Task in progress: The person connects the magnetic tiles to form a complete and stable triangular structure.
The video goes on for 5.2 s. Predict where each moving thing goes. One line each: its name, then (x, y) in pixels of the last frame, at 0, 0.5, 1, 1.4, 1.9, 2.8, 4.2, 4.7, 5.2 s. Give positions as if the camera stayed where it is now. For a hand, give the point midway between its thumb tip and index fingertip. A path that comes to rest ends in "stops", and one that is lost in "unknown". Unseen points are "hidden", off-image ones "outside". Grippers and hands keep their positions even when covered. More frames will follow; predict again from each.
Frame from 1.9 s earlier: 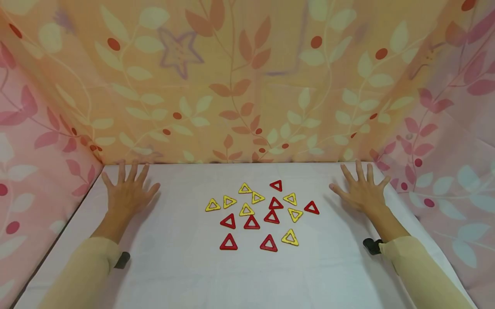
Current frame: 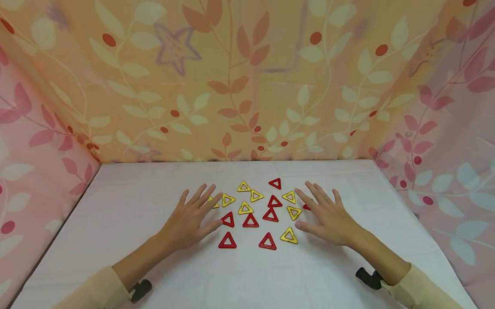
red triangular magnetic tile: (227, 241) (227, 241) (227, 241) (227, 241) (227, 241) (234, 242) (246, 243) stops
left hand: (220, 210) (228, 222) (225, 228) (227, 237) (228, 238) (236, 238) (249, 239) stops
right hand: (295, 209) (286, 221) (277, 232) (271, 238) (268, 242) (264, 243) (258, 241) (258, 241) (260, 246)

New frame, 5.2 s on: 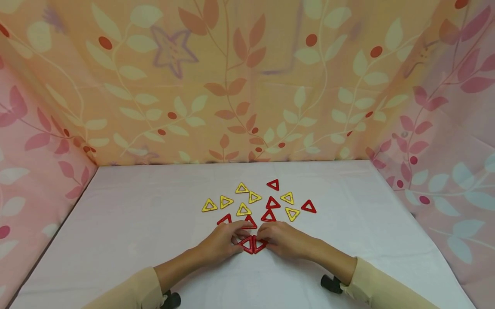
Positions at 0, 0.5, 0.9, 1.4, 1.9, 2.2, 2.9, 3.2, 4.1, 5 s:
yellow triangular magnetic tile: (285, 238) (285, 238) (285, 238) (285, 238) (285, 238) (287, 238) (283, 246) (281, 248) (272, 252) (267, 255)
right hand: (259, 248) (257, 247) (258, 247) (259, 247) (284, 235) (288, 236) (283, 247) (281, 250) (272, 252) (266, 257)

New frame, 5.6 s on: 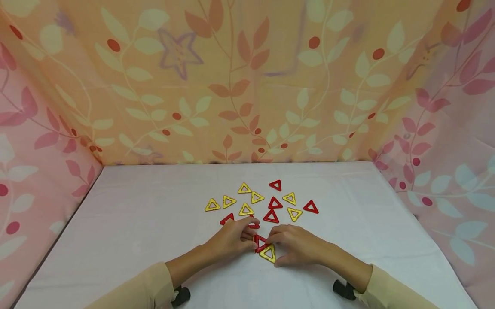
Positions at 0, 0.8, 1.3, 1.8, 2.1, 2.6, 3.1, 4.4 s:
yellow triangular magnetic tile: (269, 253) (268, 252) (265, 250) (264, 248) (263, 247) stops
right hand: (268, 258) (269, 255) (266, 253) (265, 250) (263, 248) (263, 247) (264, 246) (273, 217)

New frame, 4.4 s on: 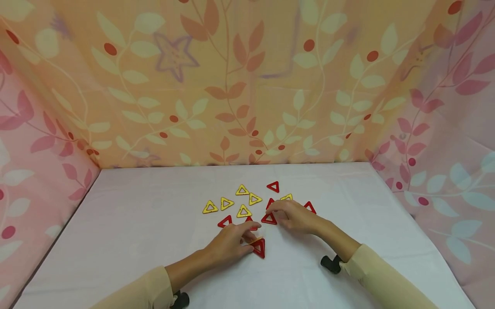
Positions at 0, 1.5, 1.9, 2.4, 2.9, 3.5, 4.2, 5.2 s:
red triangular magnetic tile: (269, 219) (275, 240) (274, 242) (272, 245) (270, 246) (270, 246) (267, 244) (264, 245)
right hand: (271, 219) (276, 241) (276, 245) (276, 248) (275, 248) (274, 247) (266, 244) (263, 245)

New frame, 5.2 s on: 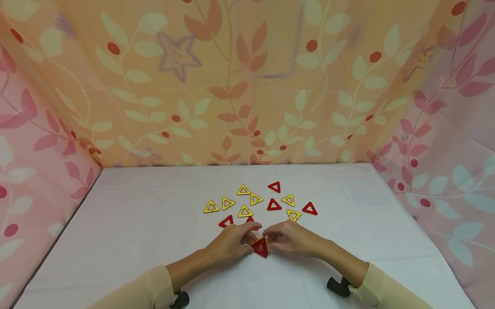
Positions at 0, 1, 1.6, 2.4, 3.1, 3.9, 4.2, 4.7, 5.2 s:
red triangular magnetic tile: (258, 247) (260, 256) (260, 270) (259, 274) stops
red triangular magnetic tile: (261, 248) (262, 257) (262, 271) stops
yellow triangular magnetic tile: (260, 244) (262, 252) (262, 265) stops
red triangular magnetic tile: (265, 245) (267, 255) (267, 270) stops
red triangular magnetic tile: (251, 221) (251, 221) (251, 221) (251, 221) (251, 225) (253, 226) (256, 228) (260, 229) (262, 229)
yellow triangular magnetic tile: (293, 215) (293, 215) (293, 215) (293, 215) (293, 216) (286, 221) (282, 225) (278, 227) (273, 229)
left hand: (258, 241) (261, 246) (260, 255) (248, 228) (249, 219) (253, 221) (255, 222) (259, 223) (262, 223)
right hand: (264, 245) (266, 254) (268, 267) (283, 234) (293, 216) (284, 223) (280, 225) (275, 229) (270, 229)

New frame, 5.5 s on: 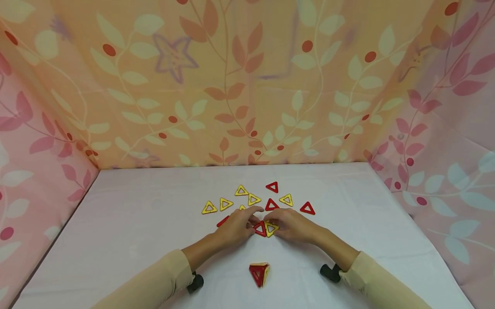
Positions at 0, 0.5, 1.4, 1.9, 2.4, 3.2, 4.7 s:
red triangular magnetic tile: (222, 222) (222, 222) (222, 222) (222, 222) (222, 222) (228, 226) (247, 226)
left hand: (260, 223) (260, 222) (259, 222) (243, 211) (226, 212) (227, 220) (247, 218)

